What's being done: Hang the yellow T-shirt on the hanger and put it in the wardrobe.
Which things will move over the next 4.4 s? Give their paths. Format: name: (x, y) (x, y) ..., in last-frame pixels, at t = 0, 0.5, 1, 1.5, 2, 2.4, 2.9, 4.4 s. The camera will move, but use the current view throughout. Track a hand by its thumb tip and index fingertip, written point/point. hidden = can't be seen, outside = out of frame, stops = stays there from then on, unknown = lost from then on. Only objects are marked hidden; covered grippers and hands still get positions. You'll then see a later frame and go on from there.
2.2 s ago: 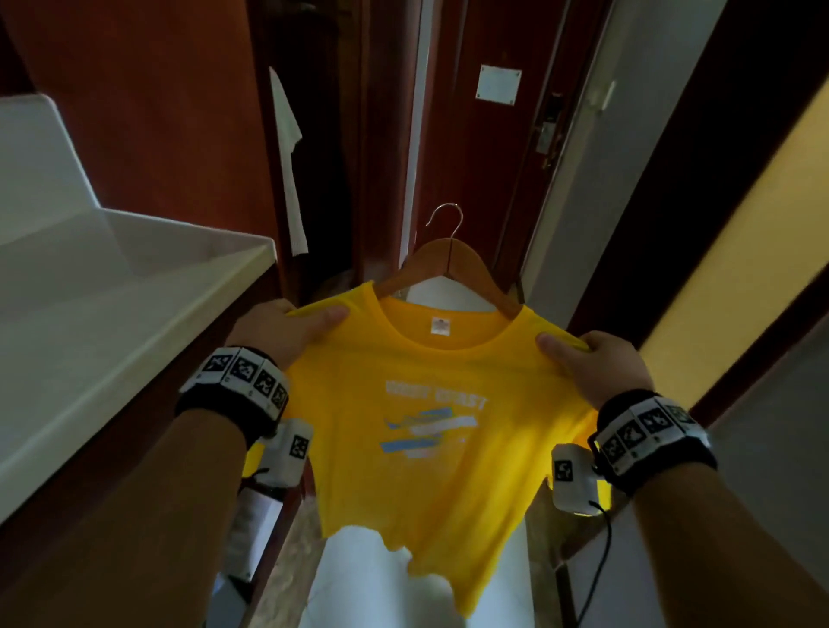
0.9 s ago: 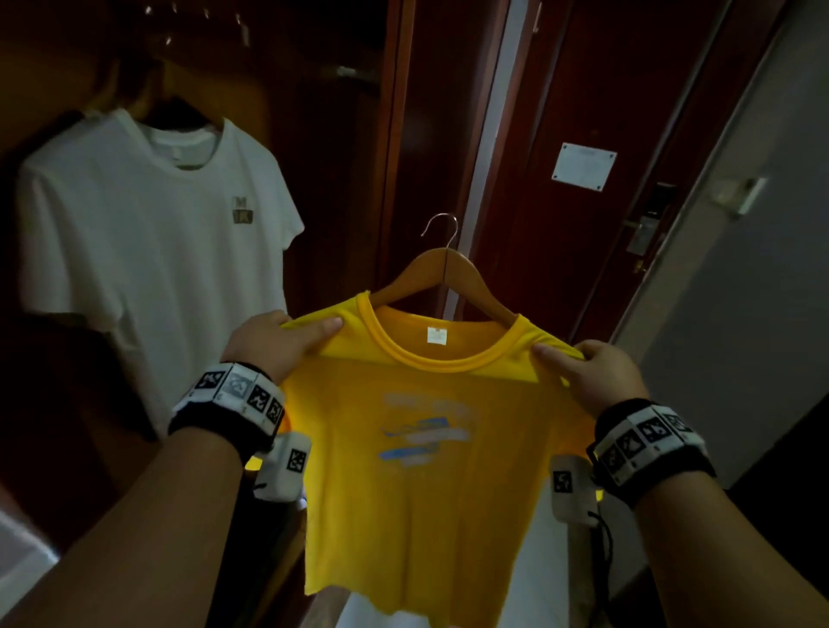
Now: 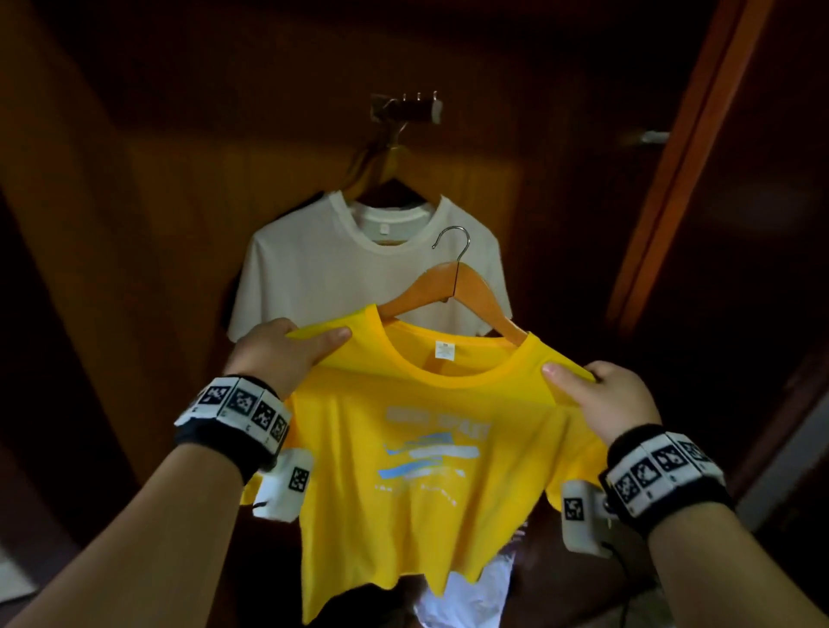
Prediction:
yellow T-shirt: (421, 453) (435, 362) (446, 295) (448, 289) (470, 280) (480, 273) (464, 297) (389, 314)
wooden hanger: (455, 284) (449, 184) (453, 124) (443, 127) (435, 125) (433, 121) (422, 145) (398, 158)
left hand: (345, 326)/(294, 320) (363, 223)/(312, 241) (363, 179)/(303, 186) (365, 184)/(304, 201) (378, 199)/(331, 229) (376, 208)/(345, 236) (367, 225)/(351, 265) (326, 213)/(294, 199)
right hand: (545, 364)/(565, 388) (533, 249)/(551, 265) (527, 190)/(543, 209) (509, 185)/(525, 205) (507, 163)/(521, 167) (509, 148)/(524, 148) (496, 177)/(507, 172) (458, 243)/(476, 213)

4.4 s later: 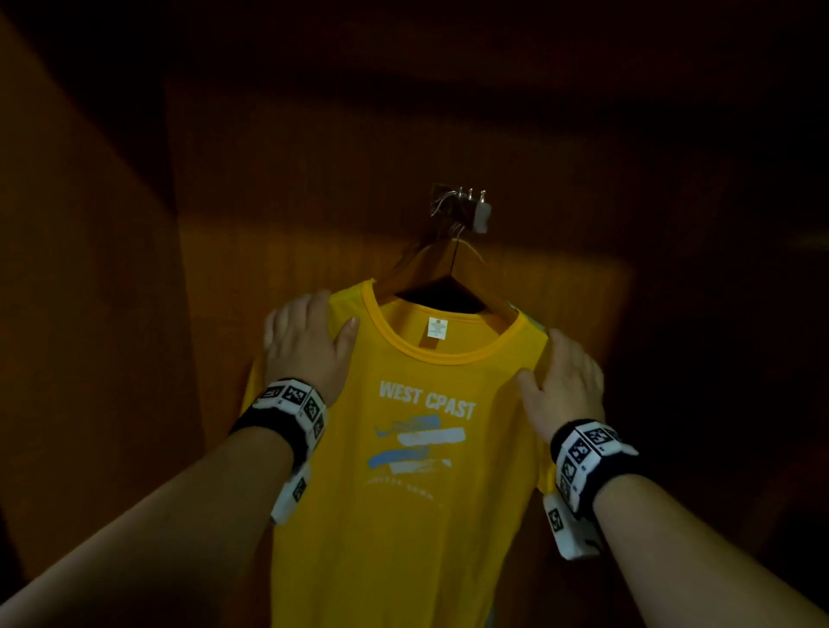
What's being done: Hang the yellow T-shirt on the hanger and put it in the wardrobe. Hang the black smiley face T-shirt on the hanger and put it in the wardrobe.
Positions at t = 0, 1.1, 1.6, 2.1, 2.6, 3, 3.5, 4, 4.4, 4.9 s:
yellow T-shirt: (412, 453) (447, 481) (437, 540) (437, 540) hidden hidden hidden hidden hidden hidden
wooden hanger: (448, 259) (465, 263) (483, 271) hidden hidden hidden hidden hidden hidden hidden
left hand: (350, 317)/(323, 296) (353, 347)/(303, 300) (129, 407)/(59, 290) unknown
right hand: (523, 369)/(554, 330) (530, 355)/(552, 326) (441, 368)/(463, 304) unknown

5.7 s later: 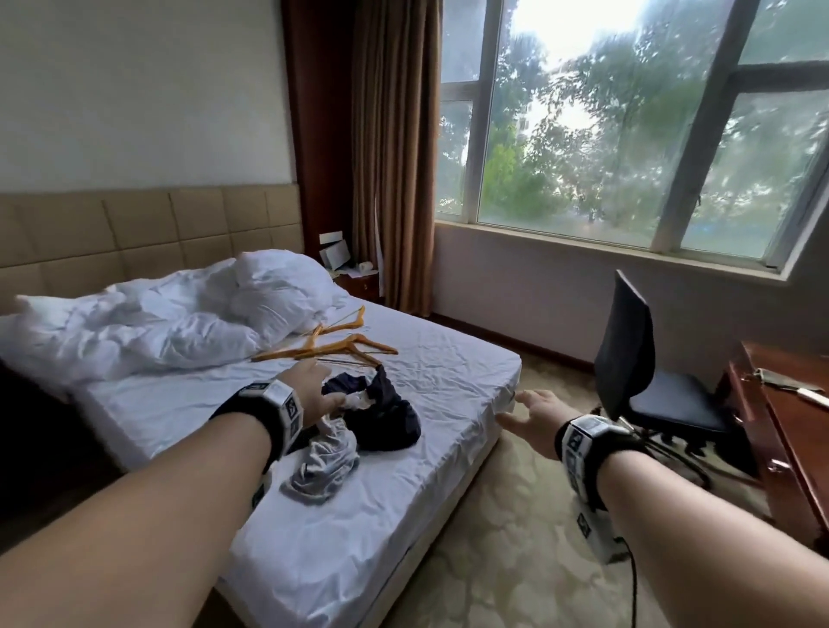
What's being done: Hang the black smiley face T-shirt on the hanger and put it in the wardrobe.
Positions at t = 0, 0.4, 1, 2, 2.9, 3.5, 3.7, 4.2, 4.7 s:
black smiley face T-shirt: (386, 420) (386, 420) (386, 420) (386, 420) (385, 425) (384, 415) (385, 410) (391, 390) (408, 325)
left hand: (347, 390)/(328, 365) (338, 382)/(324, 377) (334, 375)/(321, 375) (353, 404)/(343, 409) (362, 430)/(355, 430) (366, 423)/(358, 426) (372, 426)/(364, 427) (364, 395)/(364, 404) (352, 284)/(351, 294)
right hand: (497, 413)/(516, 397) (444, 371)/(455, 362) (411, 363)/(416, 356) (373, 401)/(380, 400) (368, 415)/(376, 414) (375, 407)/(383, 405) (391, 414)/(391, 405) (410, 386)/(410, 392) (420, 290)/(417, 295)

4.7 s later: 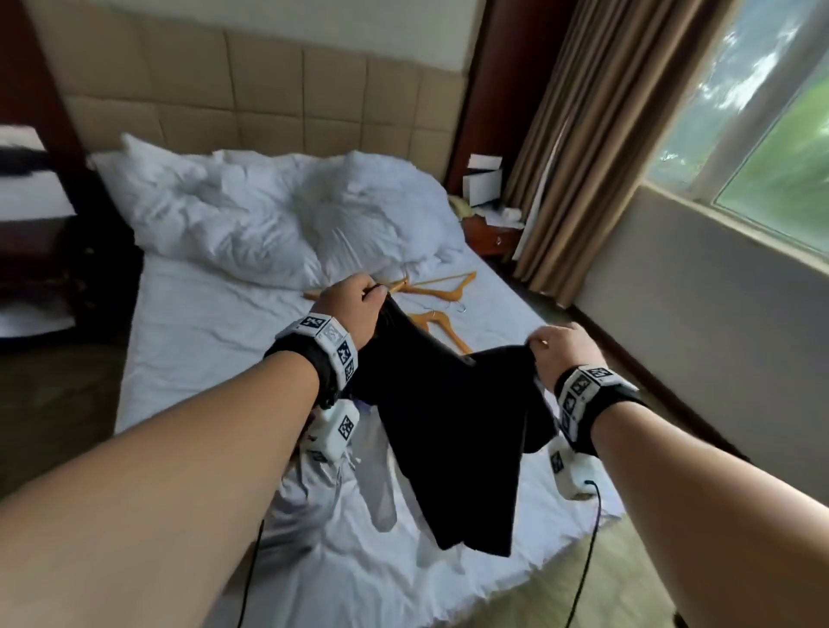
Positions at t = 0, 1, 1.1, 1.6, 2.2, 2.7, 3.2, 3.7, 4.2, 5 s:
black smiley face T-shirt: (456, 427) (564, 362) (599, 362) (532, 376) (484, 352) (480, 344) (514, 326) (577, 373) (576, 337) (517, 294)
left hand: (382, 285)/(373, 303) (590, 158)/(578, 167) (601, 164)/(595, 161) (473, 175)/(474, 164) (438, 295)/(460, 283) (452, 289)/(458, 279) (489, 249)/(503, 228) (544, 308)/(530, 304) (546, 199)/(537, 211) (440, 210)/(434, 201)
right hand: (533, 341)/(522, 346) (582, 314)/(574, 308) (571, 318)/(559, 305) (500, 337)/(491, 333) (477, 272)/(486, 277) (517, 246)/(520, 258) (510, 282)/(497, 276) (537, 289)/(531, 296) (556, 290)/(556, 290) (595, 204)/(592, 215)

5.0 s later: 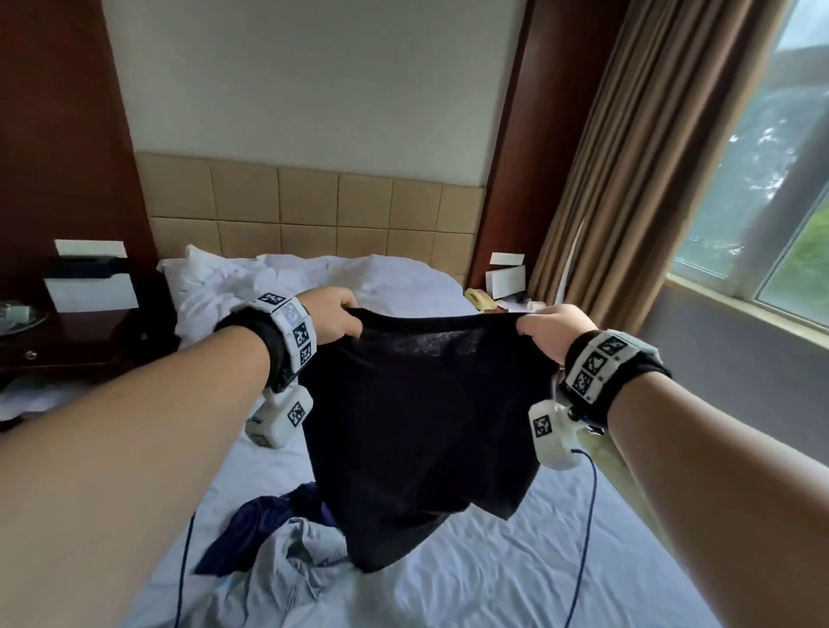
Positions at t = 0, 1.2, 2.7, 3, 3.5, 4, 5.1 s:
black smiley face T-shirt: (421, 421) (434, 562) (443, 561) (415, 537) (415, 553) (444, 567) (417, 529)
left hand: (359, 332)/(354, 323) (442, 444)/(442, 430) (402, 472)/(427, 454) (298, 449)/(307, 458) (318, 438)/(301, 460) (359, 477)/(343, 496) (376, 450)/(373, 468)
right hand: (517, 327)/(519, 336) (439, 453)/(439, 444) (492, 449)/(484, 450) (535, 401)/(515, 412) (524, 426)/(505, 437) (534, 481)/(527, 488) (479, 470)/(480, 470)

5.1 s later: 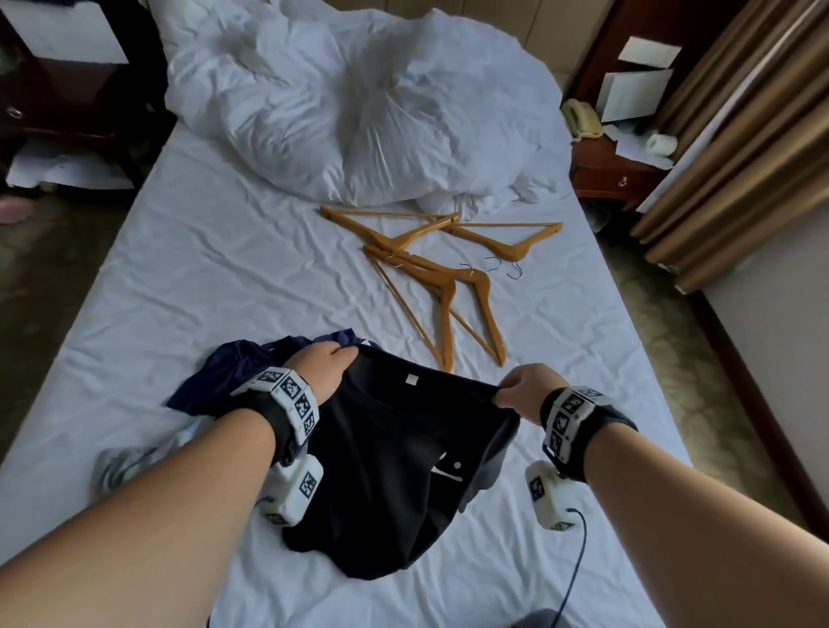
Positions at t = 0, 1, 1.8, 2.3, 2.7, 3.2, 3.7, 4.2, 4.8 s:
black smiley face T-shirt: (389, 460) (418, 426) (425, 430) (423, 434) (434, 414) (459, 473) outside outside (737, 619)
wooden hanger: (440, 284) (440, 284) (443, 282) (443, 283) (462, 285) (475, 311) (549, 258) (719, 248) outside
left hand: (352, 345)/(347, 365) (366, 364)/(361, 379) (370, 380)/(367, 383) (368, 383)/(363, 386) (377, 352)/(378, 357) (403, 359)/(405, 362) (478, 457)/(483, 441) (572, 474)/(631, 446) (803, 370)/(785, 337)
right hand: (497, 399)/(499, 399) (443, 350)/(456, 363) (435, 336)/(442, 353) (435, 338)/(440, 354) (450, 329)/(457, 344) (495, 319)/(514, 330) (536, 352)/(542, 396) (672, 319)/(658, 367) (774, 277)/(748, 332)

